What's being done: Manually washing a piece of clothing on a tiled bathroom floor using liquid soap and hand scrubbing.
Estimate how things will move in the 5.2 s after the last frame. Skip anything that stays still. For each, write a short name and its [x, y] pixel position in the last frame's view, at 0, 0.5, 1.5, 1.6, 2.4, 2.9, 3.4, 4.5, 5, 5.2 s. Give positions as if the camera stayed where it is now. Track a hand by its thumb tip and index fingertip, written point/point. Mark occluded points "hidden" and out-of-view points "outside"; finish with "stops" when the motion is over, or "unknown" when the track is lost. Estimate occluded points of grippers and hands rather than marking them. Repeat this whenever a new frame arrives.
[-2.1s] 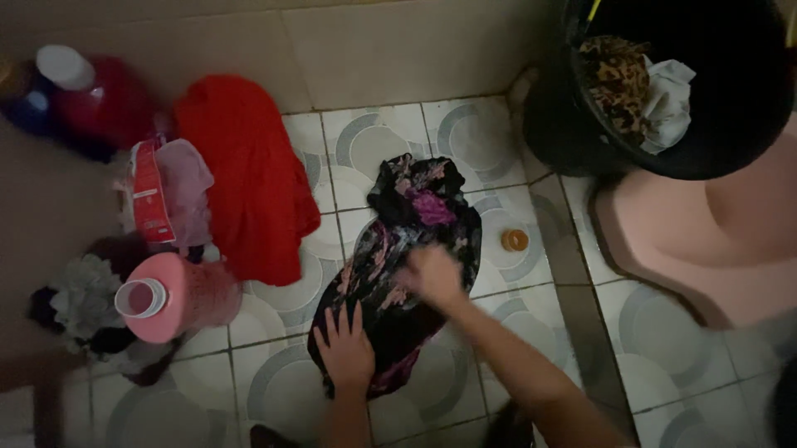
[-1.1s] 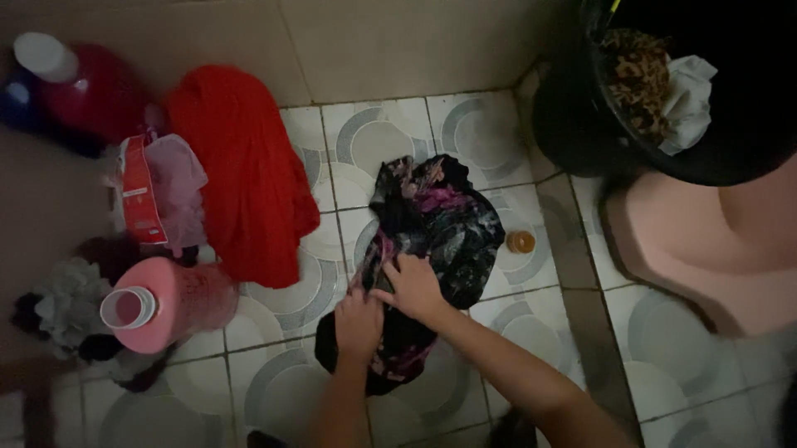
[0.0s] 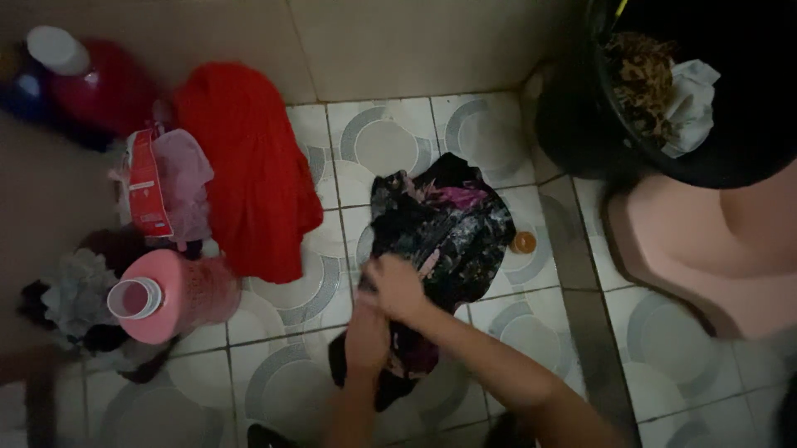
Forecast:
left hand: [384, 314]/[379, 296] [387, 324]/[382, 302] [381, 299]/[384, 274] [375, 317]/[375, 290] [382, 297]/[373, 266] [381, 300]/[382, 271] [384, 296]/[378, 272] [379, 309]/[383, 276] [382, 313]/[383, 285] [381, 309]/[379, 290]
right hand: [359, 296]/[374, 270] [363, 285]/[380, 261] [415, 207]/[440, 194] [384, 243]/[406, 234] [404, 236]/[425, 221] [375, 268]/[396, 246] [371, 265]/[394, 251] [374, 255]/[392, 241] [401, 221]/[425, 212] [356, 293]/[375, 262]

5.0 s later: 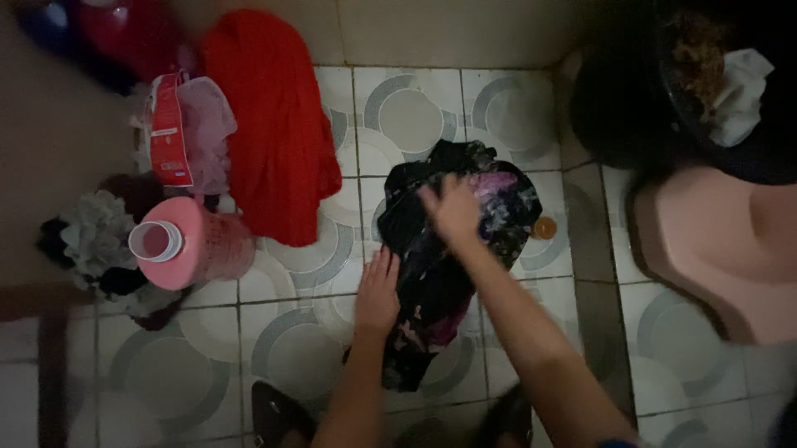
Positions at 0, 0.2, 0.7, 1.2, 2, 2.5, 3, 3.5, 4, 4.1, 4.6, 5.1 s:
left hand: [390, 282]/[393, 254] [389, 277]/[389, 259] [394, 283]/[393, 263] [402, 281]/[393, 253] [392, 300]/[401, 278] [394, 299]/[405, 273] [396, 265]/[405, 239] [388, 282]/[395, 263] [410, 266]/[396, 239] [406, 260]/[395, 230] [393, 271]/[390, 258] [394, 272]/[391, 260]
right hand: [419, 191]/[444, 184] [367, 259]/[389, 230] [376, 256]/[397, 233] [390, 232]/[414, 218] [417, 205]/[440, 193] [380, 232]/[403, 208] [405, 224]/[428, 203] [372, 255]/[391, 227] [380, 235]/[400, 209] [391, 223]/[414, 204] [376, 233]/[390, 205] [371, 245]/[387, 217]

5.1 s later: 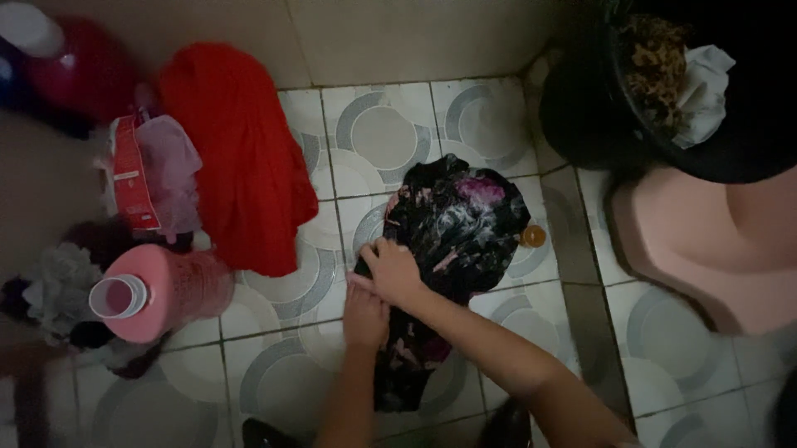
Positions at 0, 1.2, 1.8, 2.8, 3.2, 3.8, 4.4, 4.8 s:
black floral garment: [440, 264] [443, 267] [437, 273] [430, 281] [431, 279] [432, 281] [431, 282] [428, 287]
left hand: [384, 296]/[381, 284] [387, 291]/[382, 270] [412, 263]/[412, 258] [386, 312]/[376, 313] [376, 301]/[381, 278] [377, 304]/[387, 278] [392, 299]/[395, 271] [374, 314]/[377, 283]
right hand: [357, 273]/[371, 242] [373, 267]/[390, 236] [430, 210]/[457, 189] [427, 204]/[453, 192] [394, 239]/[417, 223] [407, 196]/[431, 185] [431, 203]/[458, 192] [396, 272]/[418, 249]

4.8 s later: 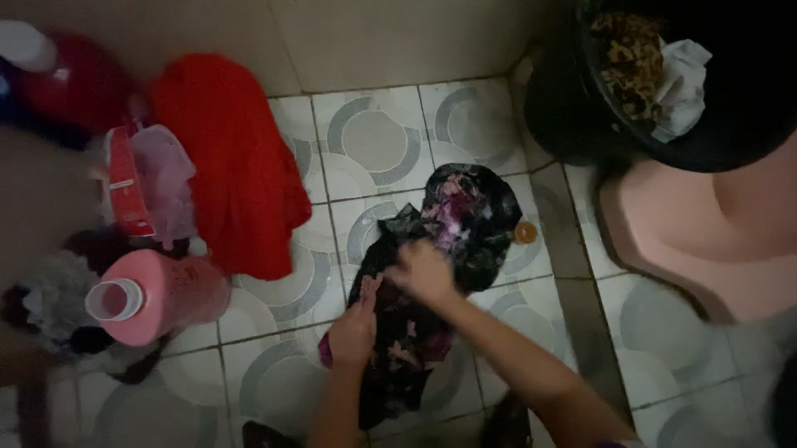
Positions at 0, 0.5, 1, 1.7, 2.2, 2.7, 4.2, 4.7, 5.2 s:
black floral garment: [421, 284] [421, 286] [418, 285] [409, 296] [393, 298] [398, 278] [401, 266] [401, 269] [404, 277]
left hand: [369, 313]/[371, 282] [367, 304]/[370, 291] [401, 271]/[410, 253] [411, 310]/[404, 286] [371, 283]/[355, 265] [401, 306]/[385, 272] [368, 306]/[362, 279] [368, 306]/[364, 278] [387, 288]/[391, 276]
right hand: [389, 270]/[410, 246] [379, 279]/[400, 256] [431, 220]/[457, 207] [421, 229]/[447, 215] [410, 260]/[433, 242] [412, 207]/[436, 191] [411, 202]/[435, 188] [386, 216]/[412, 200] [395, 224]/[420, 201]

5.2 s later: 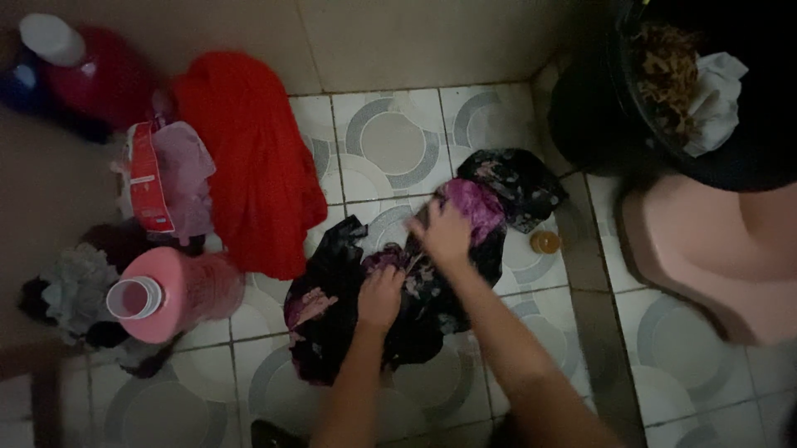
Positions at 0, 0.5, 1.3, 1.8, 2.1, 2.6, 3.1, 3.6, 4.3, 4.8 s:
black floral garment: [413, 274] [401, 276] [404, 283] [403, 280] [399, 284] [390, 288] [395, 289] [395, 292] [391, 285] [395, 274]
left hand: [396, 284]/[400, 272] [351, 322]/[360, 289] [379, 304]/[390, 284] [370, 307]/[382, 284] [371, 306]/[381, 284] [425, 285]/[418, 245] [411, 289]/[404, 264] [386, 304]/[388, 295] [378, 286]/[375, 267] [420, 325]/[412, 280]
right hand: [407, 221]/[433, 198] [384, 266]/[405, 244] [431, 203]/[461, 195] [444, 190]/[472, 183] [374, 261]/[395, 235] [423, 218]/[450, 208] [402, 240]/[427, 225] [442, 209]/[471, 194] [395, 262]/[419, 243] [436, 192]/[465, 181]

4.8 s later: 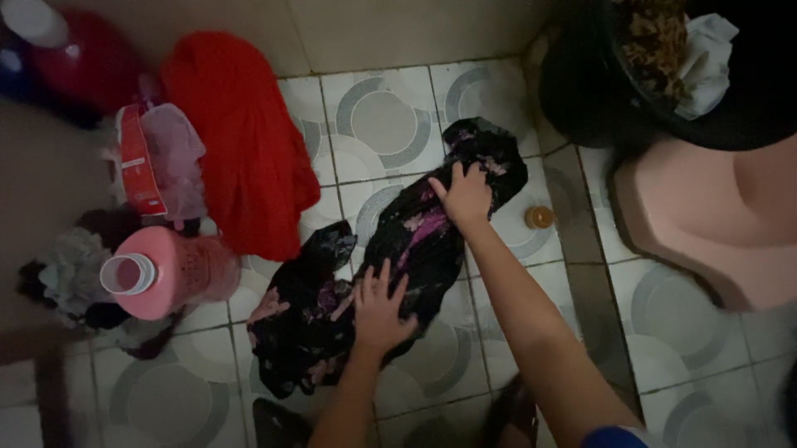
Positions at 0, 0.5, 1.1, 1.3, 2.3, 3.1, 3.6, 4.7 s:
black floral garment: [389, 264] [384, 252] [391, 237] [397, 220] [413, 205] [415, 204] [416, 206] [416, 212]
left hand: [414, 314]/[406, 269] [376, 245]/[376, 233] [384, 304]/[351, 267] [371, 286]/[354, 262] [373, 301]/[356, 278] [370, 302]/[354, 268] [368, 297]/[359, 265] [385, 305]/[373, 288]
right hand: [429, 180]/[458, 169] [403, 222]/[420, 199] [434, 174]/[454, 153] [402, 209]/[429, 190] [366, 234]/[388, 211] [381, 221]/[404, 212] [385, 193]/[410, 183] [414, 199]/[436, 185]

